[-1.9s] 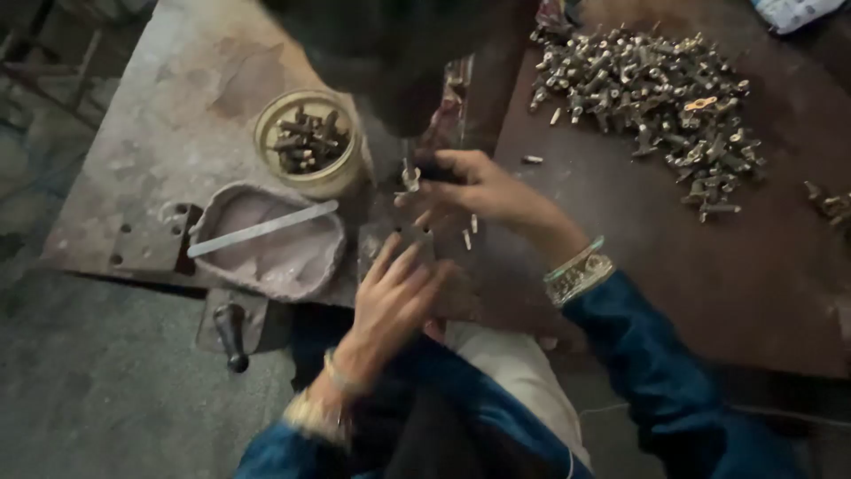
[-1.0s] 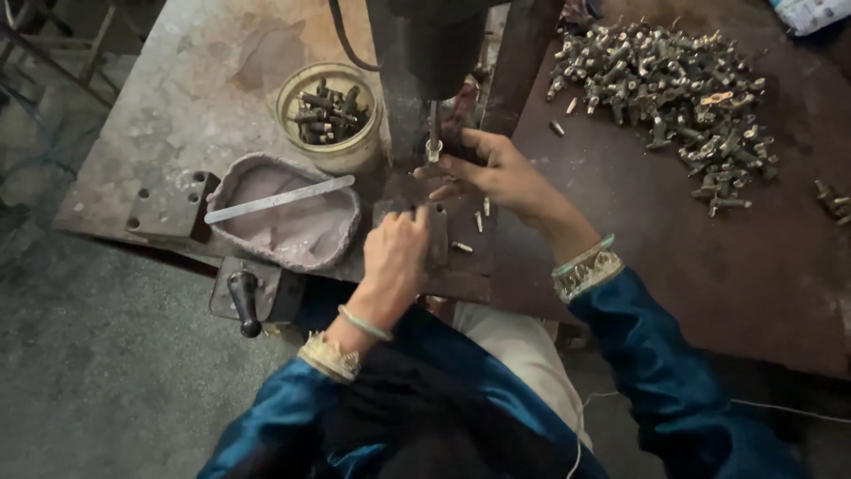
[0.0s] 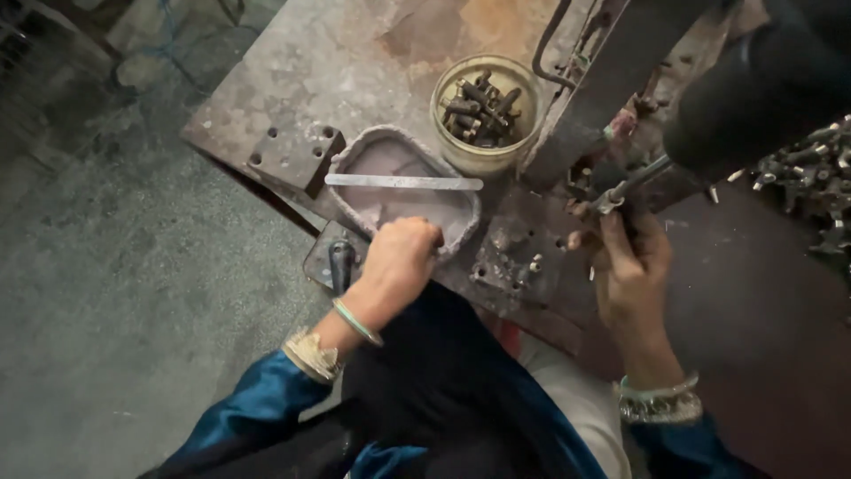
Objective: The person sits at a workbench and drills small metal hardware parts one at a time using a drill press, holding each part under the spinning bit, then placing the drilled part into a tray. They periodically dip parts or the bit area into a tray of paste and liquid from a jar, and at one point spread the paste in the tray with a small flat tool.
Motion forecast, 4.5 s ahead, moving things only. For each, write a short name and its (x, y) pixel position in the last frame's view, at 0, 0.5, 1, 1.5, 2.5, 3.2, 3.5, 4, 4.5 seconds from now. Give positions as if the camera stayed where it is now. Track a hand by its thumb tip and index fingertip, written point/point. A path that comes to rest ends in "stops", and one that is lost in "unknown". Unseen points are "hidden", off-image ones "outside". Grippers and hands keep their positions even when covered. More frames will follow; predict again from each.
black hand-held part holder: (630, 224) (615, 223) (622, 224) (619, 225) (578, 273) (593, 229) (610, 219) (607, 223) (613, 211)
small brass valve body: (609, 201) (597, 200) (603, 199) (599, 201) (517, 249) (545, 229) (514, 209) hidden hidden
small brass valve body: (533, 266) (533, 266) (533, 266) (533, 266) (553, 250) (575, 210) (585, 212) (587, 205) (591, 201)
small brass pin: (558, 298) (512, 291) hidden hidden hidden hidden hidden hidden hidden
left hand: (430, 247)/(431, 245) (492, 305)/(489, 293) (526, 300)/(518, 284) (519, 258)/(519, 232) (524, 256)/(522, 227) (579, 230)/(574, 200) (532, 219)/(521, 187) (499, 287)/(513, 241) (499, 288)/(515, 239)
right hand: (608, 212)/(601, 195) (602, 215)/(594, 202) (602, 215)/(593, 201) (601, 213)/(591, 198) (558, 282)/(553, 265) (574, 236)/(568, 215) (592, 222)/(580, 209) (587, 219)/(575, 208) (601, 208)/(588, 203)

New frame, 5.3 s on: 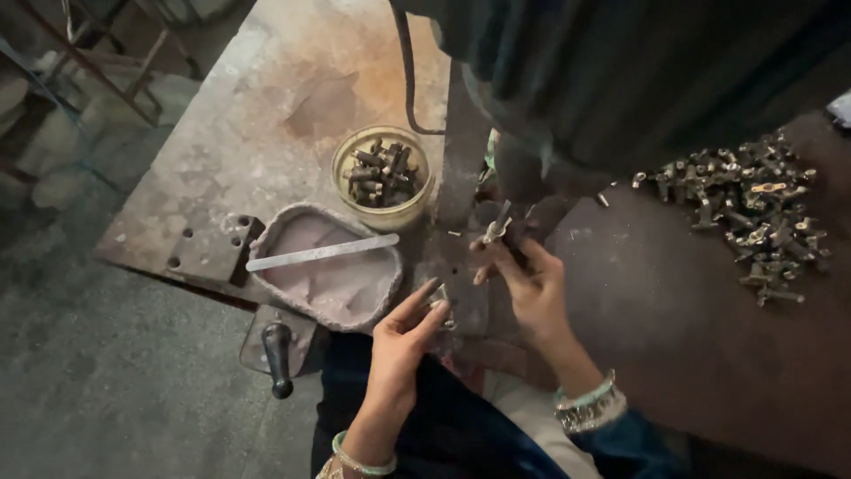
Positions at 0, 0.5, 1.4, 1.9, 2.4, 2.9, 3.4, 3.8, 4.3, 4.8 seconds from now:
black hand-held part holder: (515, 243) (513, 245) (508, 289) (769, 300) (836, 206) (795, 193) (656, 227) (593, 156) (615, 220) (608, 189)
small brass valve body: (495, 232) (493, 233) (479, 281) hidden hidden hidden hidden hidden hidden hidden
bunch of small brass valve bodies: (771, 226) (771, 226) (771, 226) (771, 226) (771, 226) (788, 227) (689, 258) (636, 257) (654, 295) (608, 266)
left hand: (444, 310)/(439, 284) (435, 310)/(430, 287) (455, 289)/(455, 272) (449, 252)/(454, 210) (568, 393)/(572, 376) (704, 381)/(712, 302) (704, 365)/(705, 278) (676, 374)/(659, 283) (676, 378)/(664, 289) (648, 356)/(645, 308)
right hand: (497, 245)/(487, 238) (493, 247)/(484, 236) (486, 293)/(482, 279) (707, 304)/(759, 290) (823, 193)/(819, 205) (772, 192)/(793, 176) (643, 237)/(652, 214) (569, 177)/(583, 159) (601, 241)/(601, 233) (587, 202)/(610, 179)

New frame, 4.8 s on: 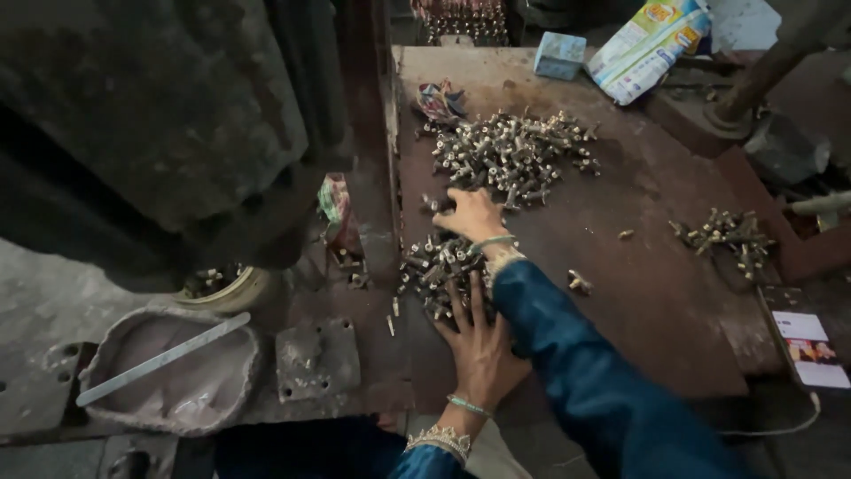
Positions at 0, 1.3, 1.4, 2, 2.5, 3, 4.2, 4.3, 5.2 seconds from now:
black hand-held part holder: (448, 205) (502, 226) (563, 207) (614, 248) (597, 253) (570, 308) (415, 406) (407, 409) (394, 415)
bunch of small brass valve bodies: (455, 277) (483, 288) (485, 288) (482, 282) (481, 284) (478, 291) stops
left hand: (519, 346)/(499, 304) (543, 358)/(508, 287) (542, 361)/(509, 289) (532, 356)/(500, 289) (529, 361)/(497, 291) (462, 273)/(450, 259) (357, 390)/(370, 348) (352, 394)/(368, 354) (358, 403)/(374, 358)
right hand: (433, 221)/(449, 195) (488, 242)/(491, 227) (545, 214)/(551, 202) (594, 252)/(602, 250) (578, 262)/(584, 254) (554, 319)/(562, 307) (422, 406)/(410, 399) (417, 416)/(403, 403) (403, 420)/(386, 402)

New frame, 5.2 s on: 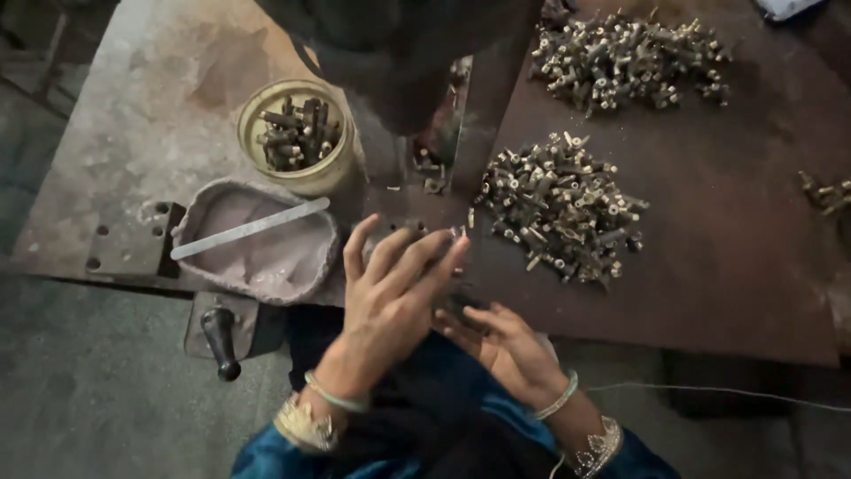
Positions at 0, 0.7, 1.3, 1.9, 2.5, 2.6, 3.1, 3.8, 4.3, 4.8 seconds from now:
black hand-held part holder: (461, 307) (520, 275) (413, 281) (379, 268) (412, 239) (424, 211) (423, 181) (431, 169) (419, 155) (423, 158)
small brass valve body: (452, 277) (507, 274) (427, 270) (348, 263) (375, 226) (391, 206) (395, 167) (403, 175) (394, 163) (398, 163)
left hand: (437, 287)/(460, 246) (458, 296)/(464, 274) (288, 261)/(292, 257) (287, 269)/(296, 253) (352, 262)/(364, 235) (359, 241)/(361, 204) (375, 203)/(354, 157) (554, 191)/(539, 180) (454, 305)/(450, 276) (405, 280)/(410, 242)
right hand: (471, 313)/(454, 294) (528, 267)/(519, 264) (441, 281)/(421, 280) (361, 275)/(360, 264) (395, 251)/(389, 227) (407, 226)/(401, 205) (409, 188)/(403, 167) (411, 195)/(404, 176) (405, 179)/(385, 166) (409, 179)/(392, 166)

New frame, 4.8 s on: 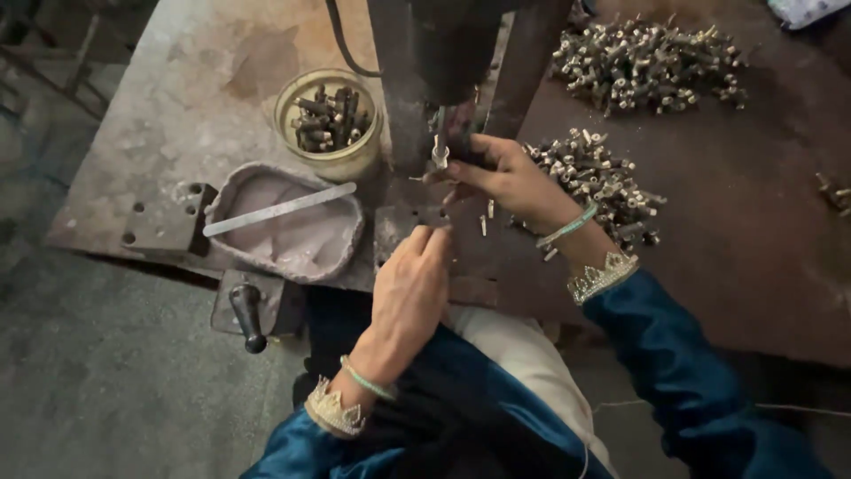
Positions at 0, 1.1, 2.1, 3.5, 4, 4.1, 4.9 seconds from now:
black hand-held part holder: (464, 149) (473, 165) (459, 169) (457, 176) (455, 196) (455, 199) (453, 222)
small brass valve body: (440, 153) (451, 149) (436, 155) (435, 162) (398, 159) (410, 139) hidden
left hand: (440, 266)/(446, 231) (446, 287)/(452, 273) (321, 251)/(326, 242) (382, 251)/(374, 228) (375, 186)/(341, 135) (394, 191)/(379, 145) (390, 218)/(377, 194)
right hand: (450, 168)/(434, 156) (453, 167)/(446, 150) (441, 169)/(433, 156) (441, 178)/(429, 159) (457, 190)/(451, 168) (457, 201)/(453, 174) (444, 249)/(439, 221)

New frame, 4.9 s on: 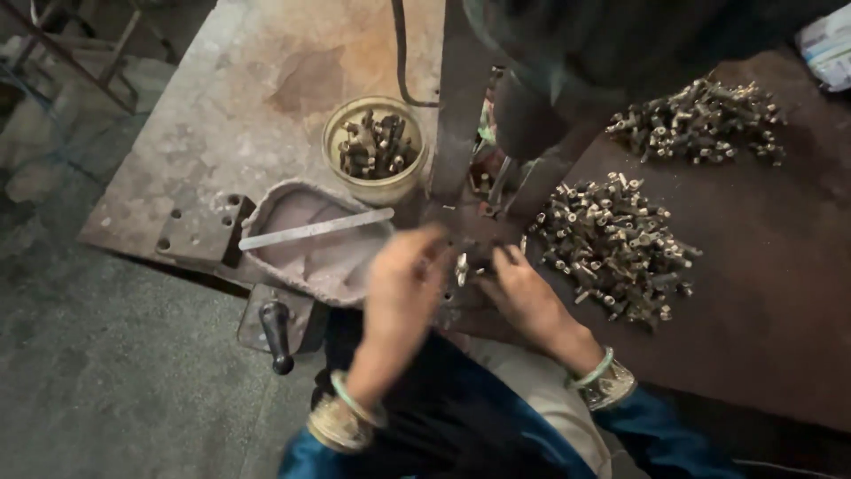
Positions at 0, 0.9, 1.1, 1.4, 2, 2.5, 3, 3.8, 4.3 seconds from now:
black hand-held part holder: (495, 261) (511, 206) (508, 203) (508, 190) (513, 198) (525, 221) (515, 229) (514, 218) (513, 218)
small brass valve body: (463, 269) (485, 206) (482, 209) (488, 199) (491, 199) (505, 205) (494, 213) (493, 200) (496, 203)
small brass valve body: hidden hidden hidden (532, 304) (495, 291) (470, 282) stops
small brass pin: hidden hidden hidden hidden (528, 277) hidden hidden (445, 293) hidden
left hand: (446, 255)/(437, 231) (552, 304)/(552, 297) (551, 316)/(548, 309) (515, 323)/(523, 298) (506, 288)/(505, 282) (448, 317)/(446, 302) (367, 281)/(370, 280) (435, 313)/(432, 299) (436, 284)/(439, 259)
right hand: (483, 286)/(482, 259) (492, 227)/(483, 209) (496, 222)/(486, 203) (497, 216)/(477, 205) (501, 216)/(483, 203) (502, 221)/(495, 211) (500, 227)/(496, 210) (493, 216)/(486, 204) (495, 217)/(487, 204)

